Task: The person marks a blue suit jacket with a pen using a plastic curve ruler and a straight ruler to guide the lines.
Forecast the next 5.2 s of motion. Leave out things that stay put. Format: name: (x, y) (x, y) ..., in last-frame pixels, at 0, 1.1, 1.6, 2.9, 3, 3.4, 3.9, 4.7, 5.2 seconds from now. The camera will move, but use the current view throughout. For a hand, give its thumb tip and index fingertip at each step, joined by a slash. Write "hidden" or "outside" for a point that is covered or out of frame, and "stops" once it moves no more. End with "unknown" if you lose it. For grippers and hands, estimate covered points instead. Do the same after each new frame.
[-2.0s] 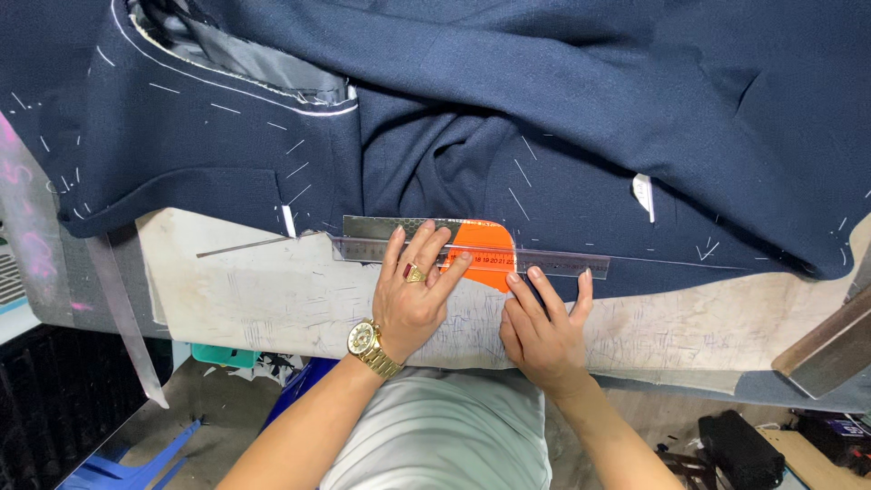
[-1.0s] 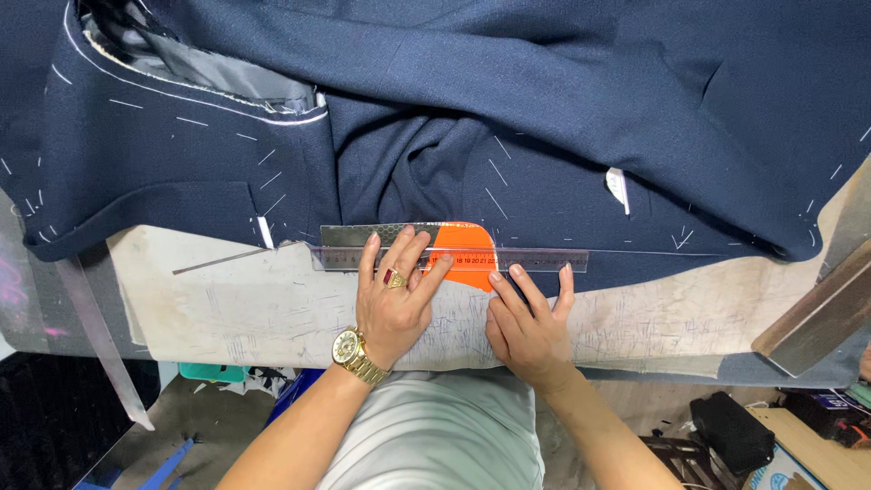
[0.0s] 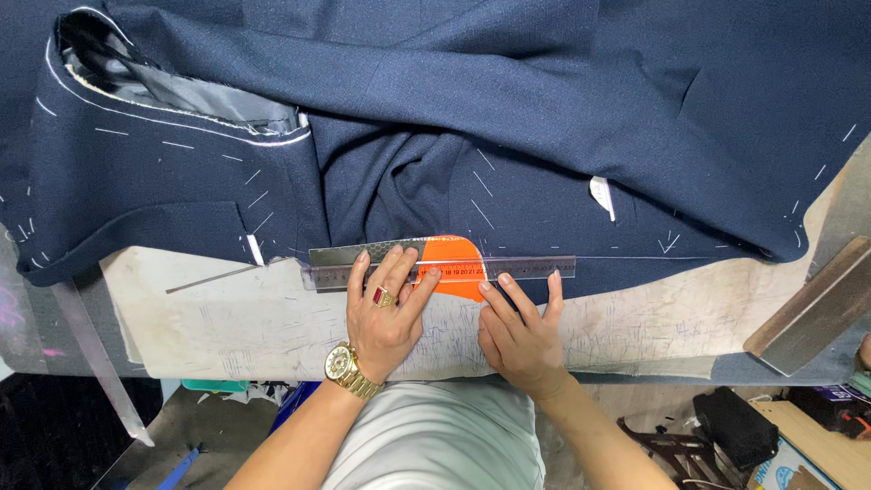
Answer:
left hand: (408, 286)/(440, 270) (415, 285)/(442, 272) (415, 286)/(444, 273) (412, 285)/(441, 271) (412, 286)/(441, 272) (423, 289)/(443, 273) (427, 289)/(444, 273) stops

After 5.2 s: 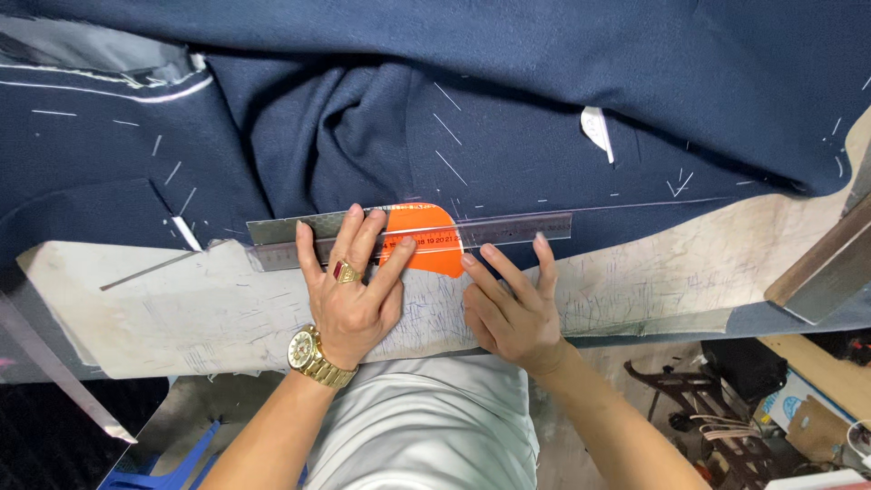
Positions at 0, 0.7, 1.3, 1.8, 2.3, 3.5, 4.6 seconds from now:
left hand: (398, 261)/(417, 242) (415, 254)/(407, 217) (419, 254)/(414, 217) (419, 253)/(415, 219) (418, 253)/(412, 219) (418, 255)/(415, 219) (420, 246)/(416, 219)
right hand: (472, 294)/(465, 290) (488, 283)/(479, 283) (483, 268)/(485, 256) (485, 283)/(479, 273) (492, 298)/(477, 283) (492, 288)/(477, 283) (493, 286)/(482, 279)

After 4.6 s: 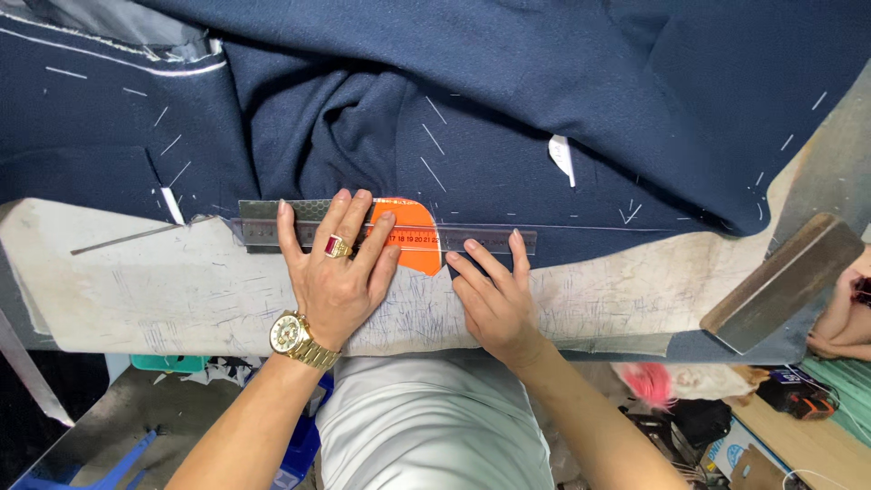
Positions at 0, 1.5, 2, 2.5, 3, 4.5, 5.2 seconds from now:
left hand: (396, 242)/(395, 216) (395, 242)/(398, 216) (395, 242)/(398, 215) (396, 242)/(399, 216) (395, 242)/(398, 215) (281, 260)/(229, 198) (279, 254)/(233, 197)
right hand: (460, 287)/(451, 281) (463, 274)/(456, 272) (464, 274)/(457, 270) (464, 274)/(457, 271) (463, 272)/(456, 264) (436, 258)/(440, 244) (435, 257)/(439, 244)

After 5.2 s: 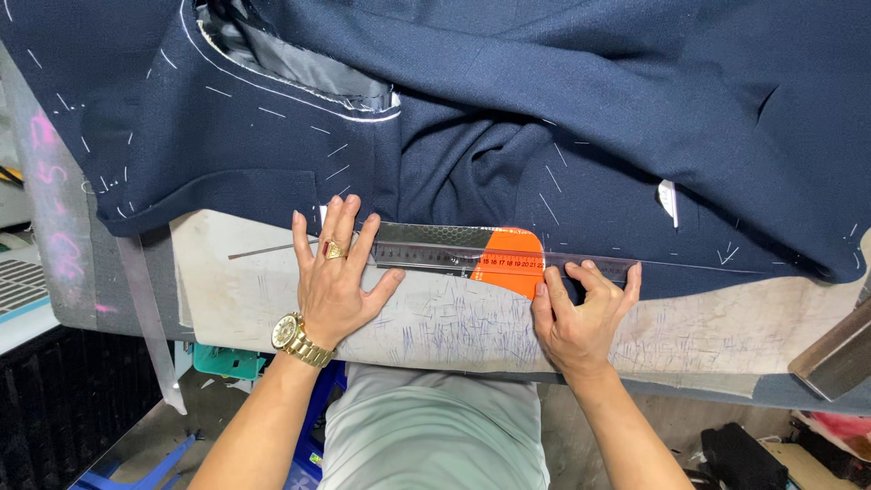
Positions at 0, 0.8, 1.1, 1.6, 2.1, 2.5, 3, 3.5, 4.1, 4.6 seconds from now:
left hand: (404, 269)/(379, 217) (403, 268)/(379, 215) (403, 267)/(379, 214) (404, 286)/(398, 253) (440, 299)/(441, 266) (446, 294)/(452, 264) (479, 293)/(491, 263) (519, 295)/(536, 263) stops

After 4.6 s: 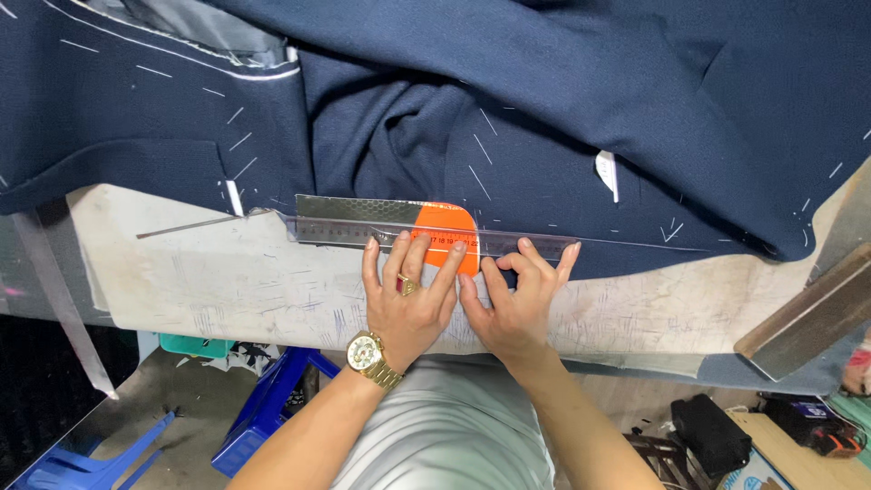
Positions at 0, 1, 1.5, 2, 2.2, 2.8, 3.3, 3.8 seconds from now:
left hand: (450, 272)/(465, 247) (449, 275)/(465, 246) (448, 274)/(455, 244) (355, 269)/(361, 238) (352, 271)/(356, 239) (341, 297)/(352, 261) outside outside
right hand: (468, 271)/(483, 259) (496, 272)/(490, 265) (464, 271)/(468, 252) (447, 259)/(472, 240) (425, 254)/(460, 243) (392, 240)/(439, 237) (394, 246)/(437, 244) (392, 241)/(439, 248)

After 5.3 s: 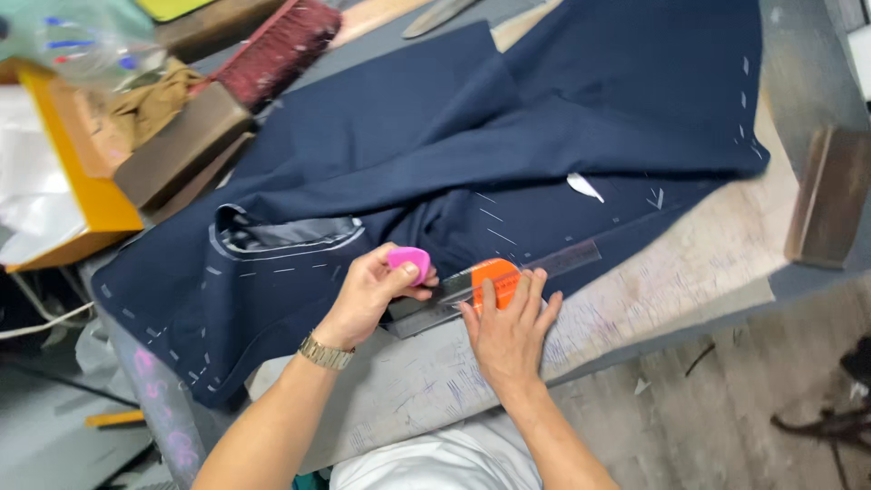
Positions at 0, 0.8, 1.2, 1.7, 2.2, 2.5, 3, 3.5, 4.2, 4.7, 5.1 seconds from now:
orange and black curve template: (459, 298) (474, 295) (482, 296) (480, 297) (480, 297) (480, 296) (478, 294) (472, 295) stops
pink tailor's chalk: (408, 264) (536, 264) hidden hidden hidden hidden hidden (525, 263) (521, 260) (517, 258) (513, 256)
left hand: (421, 266)/(421, 264) (523, 259)/(550, 253) (524, 268)/(544, 267) (525, 269)/(542, 269) (530, 270)/(543, 269) (528, 268)/(543, 267) (518, 261)/(533, 258) (524, 269)/(539, 267) (520, 265)/(536, 265) (512, 256)/(532, 255) (517, 264)/(534, 262)
right hand: (461, 303)/(489, 282) (468, 301)/(501, 280) (472, 299)/(506, 276) (472, 301)/(502, 282) (473, 300)/(505, 278) (473, 300)/(503, 279) (471, 302)/(499, 280) (466, 304)/(504, 275) (464, 306)/(505, 273) (464, 305)/(498, 274) (462, 304)/(504, 270)

